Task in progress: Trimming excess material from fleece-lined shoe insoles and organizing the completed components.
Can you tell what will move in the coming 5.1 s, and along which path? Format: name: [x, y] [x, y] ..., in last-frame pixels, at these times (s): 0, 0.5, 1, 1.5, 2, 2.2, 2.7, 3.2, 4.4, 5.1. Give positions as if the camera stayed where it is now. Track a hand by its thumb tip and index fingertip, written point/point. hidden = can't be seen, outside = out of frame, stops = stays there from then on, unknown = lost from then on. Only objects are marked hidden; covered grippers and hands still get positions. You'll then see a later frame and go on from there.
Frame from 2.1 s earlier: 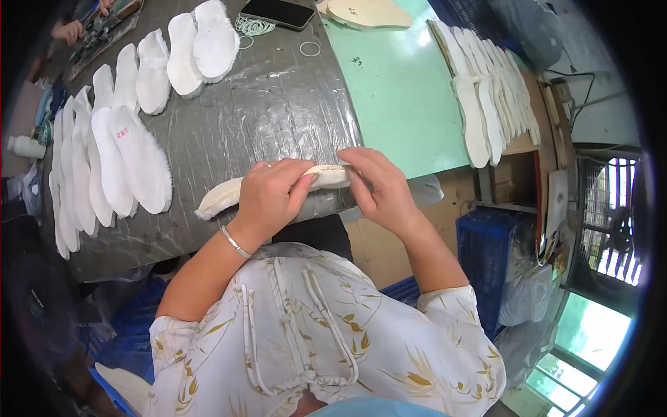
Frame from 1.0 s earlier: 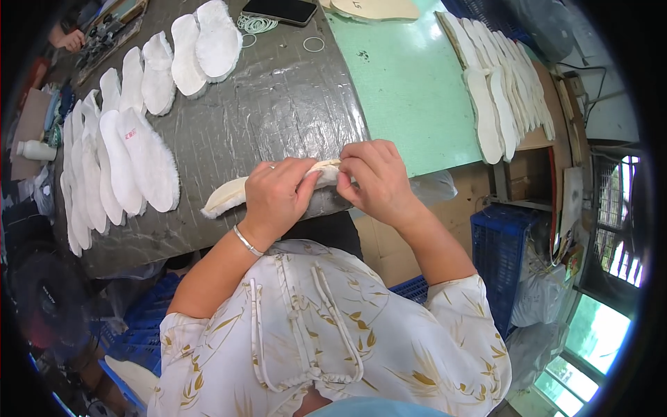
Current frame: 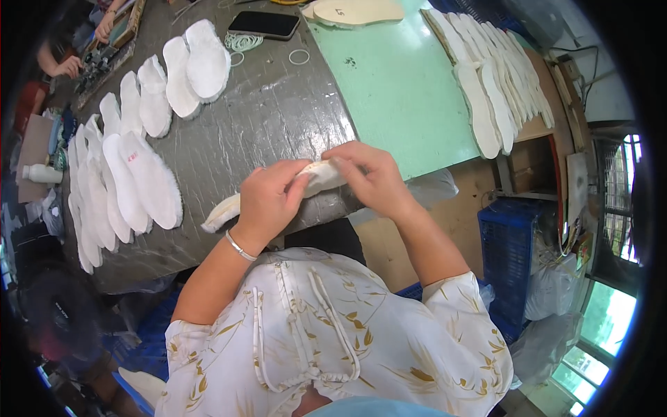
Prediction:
fleece-lined insole with tan backing: [279, 188] [284, 166] [271, 151] [317, 153] [336, 149] [334, 146] [322, 164] [313, 172] [319, 164] [198, 163]
left hand: [307, 179]/[309, 167] [273, 170]/[280, 154] [287, 185]/[296, 173] [289, 209]/[288, 142] [277, 190]/[279, 185] [272, 184]/[275, 178] [329, 179]/[334, 145] [327, 174]/[339, 163] [309, 157]/[311, 149] [176, 156]/[179, 144]
right hand: [337, 167]/[329, 158] [323, 165]/[313, 141] [320, 168]/[316, 142] [379, 121]/[373, 95] [419, 130]/[423, 110] [419, 141]/[424, 123] [390, 153]/[388, 135] [348, 178]/[349, 160] [363, 157]/[355, 127] [287, 33]/[286, 30]

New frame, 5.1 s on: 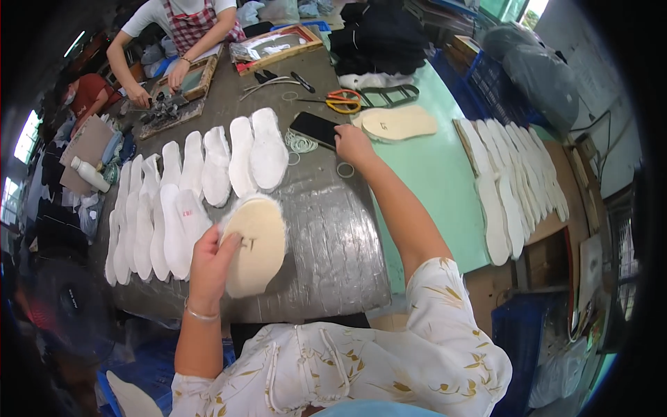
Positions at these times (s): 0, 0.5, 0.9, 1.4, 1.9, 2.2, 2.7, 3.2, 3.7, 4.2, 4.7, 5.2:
fleece-lined insole with tan backing: [253, 246] [249, 215] [320, 216] [391, 267] [386, 268] [386, 266] [392, 279] [385, 282] [381, 265] [370, 279] [349, 277] [355, 277]
scissors with yellow and orange handles: [332, 101] [337, 104] [394, 239] [449, 293] [458, 307] [458, 310] [447, 316] [444, 317] [448, 334] [465, 326] [421, 277] [432, 276]
left hand: [237, 235]/[240, 225] [235, 212]/[239, 203] [298, 200]/[307, 186] [377, 252]/[388, 234] [382, 256]/[390, 245] [381, 250]/[388, 241] [392, 273]/[403, 262] [387, 276]/[397, 269] [377, 260]/[388, 252] [375, 276]/[381, 269] [321, 262]/[304, 225] [304, 268]/[303, 255]
right hand: [338, 138]/[337, 135] [351, 107]/[349, 97] [372, 262]/[380, 231] [412, 308]/[435, 268] [424, 322]/[445, 287] [427, 322]/[449, 300] [420, 332]/[437, 299] [420, 330]/[439, 310] [434, 342]/[438, 332] [441, 331]/[445, 327] [390, 283]/[401, 275] [406, 290]/[418, 276]

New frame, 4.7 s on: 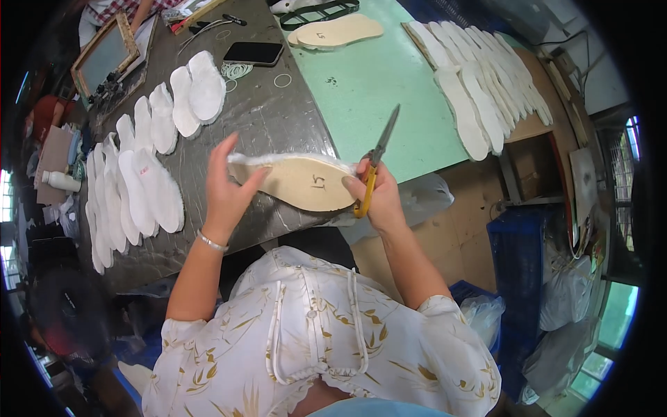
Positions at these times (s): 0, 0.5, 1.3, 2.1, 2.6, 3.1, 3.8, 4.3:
fleece-lined insole with tan backing: [296, 180] [310, 185] [313, 174] [321, 160] [341, 133] [340, 36] [357, 63] [351, 38]
scissors with yellow and orange handles: [373, 163] [387, 163] [398, 177] [423, 152] [372, 114] [359, 35] [368, 45] [361, 40]
left hand: [263, 171]/[235, 136] [254, 186]/[255, 175] [271, 177]/[266, 161] [268, 157]/[268, 150] [332, 190]/[341, 175] [274, 194]/[268, 175] [262, 190]/[259, 175] [262, 189]/[260, 176]
right hand: [345, 181]/[358, 171] [370, 189]/[381, 172] [383, 191]/[393, 182] [402, 164]/[409, 157] [355, 134]/[363, 132] [387, 48]/[379, 41] [369, 64]/[378, 68] [365, 52]/[368, 57]

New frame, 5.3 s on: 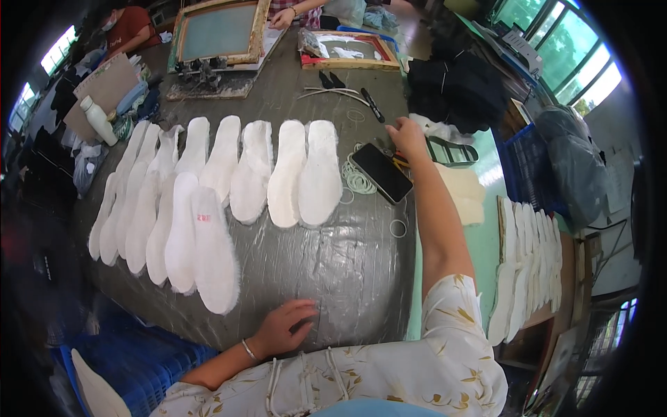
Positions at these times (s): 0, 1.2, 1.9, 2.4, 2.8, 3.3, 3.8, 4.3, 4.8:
white fleece insole with red stamp: [215, 250] [215, 250] [211, 228] [212, 237] [196, 211] [207, 176] [183, 170] [177, 176] [176, 161]
left hand: [309, 326]/[314, 315] [260, 322]/[261, 311] [199, 293]/[195, 286] [192, 282]/[187, 274] [199, 284]/[196, 282] [192, 281]/[181, 268] [224, 221]/[223, 215] [217, 207]/[218, 205] [217, 208]/[218, 208]
right hand: [386, 131]/[395, 126] [287, 301]/[285, 286] [205, 224]/[214, 221] [200, 235]/[209, 230] [191, 199]/[196, 191] [208, 146]/[219, 141] [147, 141]/[160, 132] [140, 152]/[149, 147] [147, 129]/[159, 119]

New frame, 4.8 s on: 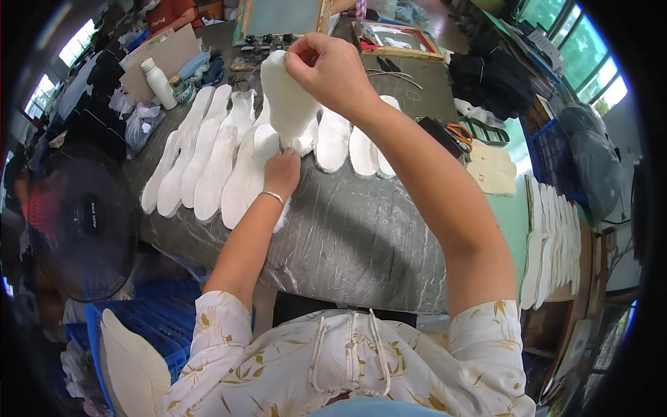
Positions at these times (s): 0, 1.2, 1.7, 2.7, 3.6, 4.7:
white fleece insole with red stamp: [289, 102] [402, 249] [412, 262] [390, 259] [381, 266] [381, 266]
left hand: [294, 162]/[294, 162] [315, 209]/[311, 195] [367, 216]/[364, 217] [320, 253]/[320, 252] [198, 300]/[189, 293] [172, 364]/[147, 360]
right hand: [290, 62]/[295, 60] [446, 302]/[443, 294] [456, 308]/[452, 301] [446, 261]/[442, 267] [479, 268]/[477, 272] [444, 228]/[444, 221]

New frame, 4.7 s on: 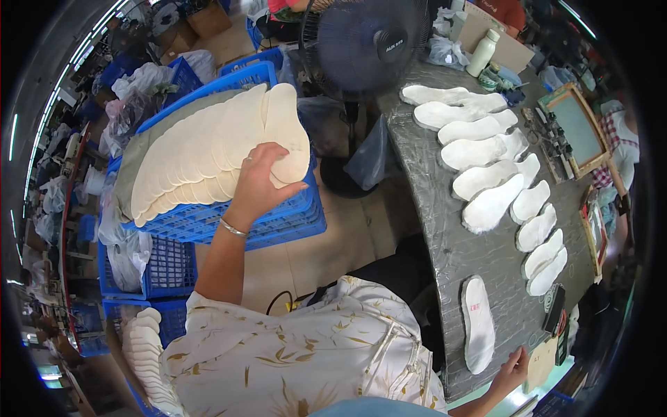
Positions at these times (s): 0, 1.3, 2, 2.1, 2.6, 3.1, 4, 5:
flat tan insole marked 5T: [286, 133] outside [560, 339] [562, 318] [506, 343] [476, 338] [482, 328] [478, 329]
left hand: [295, 184]/[283, 153] outside [570, 276]/[569, 283] [541, 262]/[539, 275] [469, 288]/[474, 285] [458, 290]/[461, 275] [458, 288]/[464, 276] [456, 283]/[461, 277]
right hand: [520, 350]/[519, 347] [553, 310]/[559, 301] [579, 338]/[593, 319] [593, 349]/[601, 332] [516, 390]/[518, 385] [473, 395]/[471, 397] [487, 389]/[481, 393] [477, 391]/[476, 393]

